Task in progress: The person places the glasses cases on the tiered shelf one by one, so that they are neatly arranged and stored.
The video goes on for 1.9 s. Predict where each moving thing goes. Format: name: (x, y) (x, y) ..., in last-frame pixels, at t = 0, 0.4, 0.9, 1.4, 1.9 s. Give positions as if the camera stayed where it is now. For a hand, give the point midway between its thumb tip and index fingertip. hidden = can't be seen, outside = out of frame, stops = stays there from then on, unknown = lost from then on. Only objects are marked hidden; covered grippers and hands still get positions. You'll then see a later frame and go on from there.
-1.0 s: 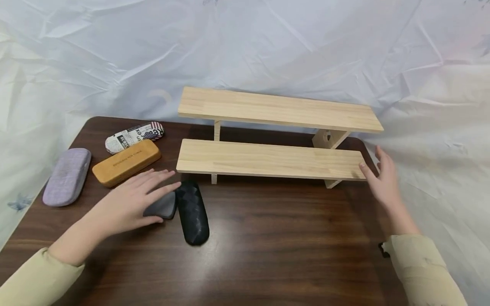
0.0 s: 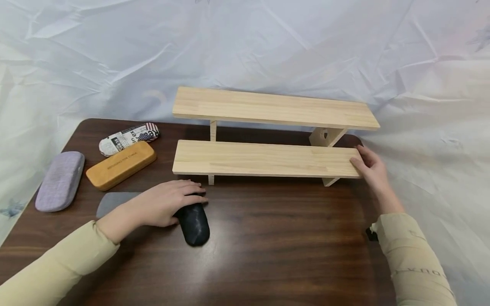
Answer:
black glasses case: (192, 215) (195, 217) (203, 208) (212, 178) (219, 139)
left hand: (194, 211) (191, 211) (198, 204) (206, 177) (212, 139)

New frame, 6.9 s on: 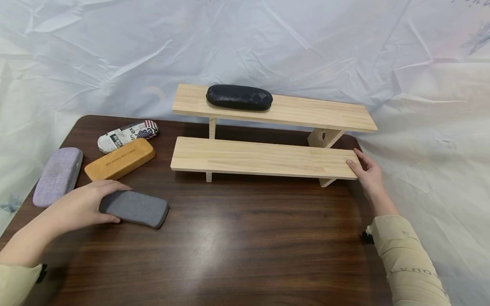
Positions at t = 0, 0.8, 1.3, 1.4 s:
gray glasses case: (132, 207) (165, 201) (197, 177) (205, 172)
left hand: (125, 208) (154, 200) (187, 177) (195, 171)

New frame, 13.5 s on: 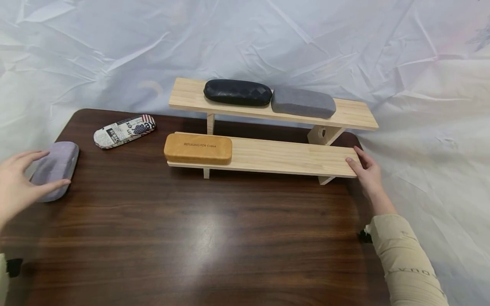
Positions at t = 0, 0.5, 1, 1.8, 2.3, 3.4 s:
lavender glasses case: (54, 170) (55, 171) (56, 170) (61, 166) (74, 156) (197, 145)
left hand: (52, 158) (47, 165) (46, 166) (49, 163) (68, 156) (191, 147)

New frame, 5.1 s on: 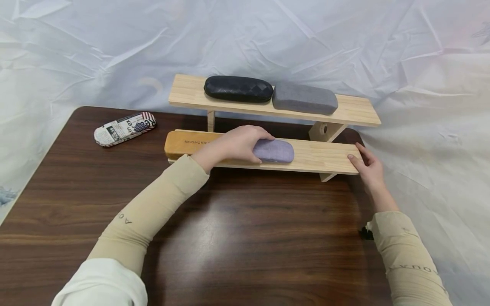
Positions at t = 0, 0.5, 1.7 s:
left hand: (270, 151) (268, 151) (226, 135)

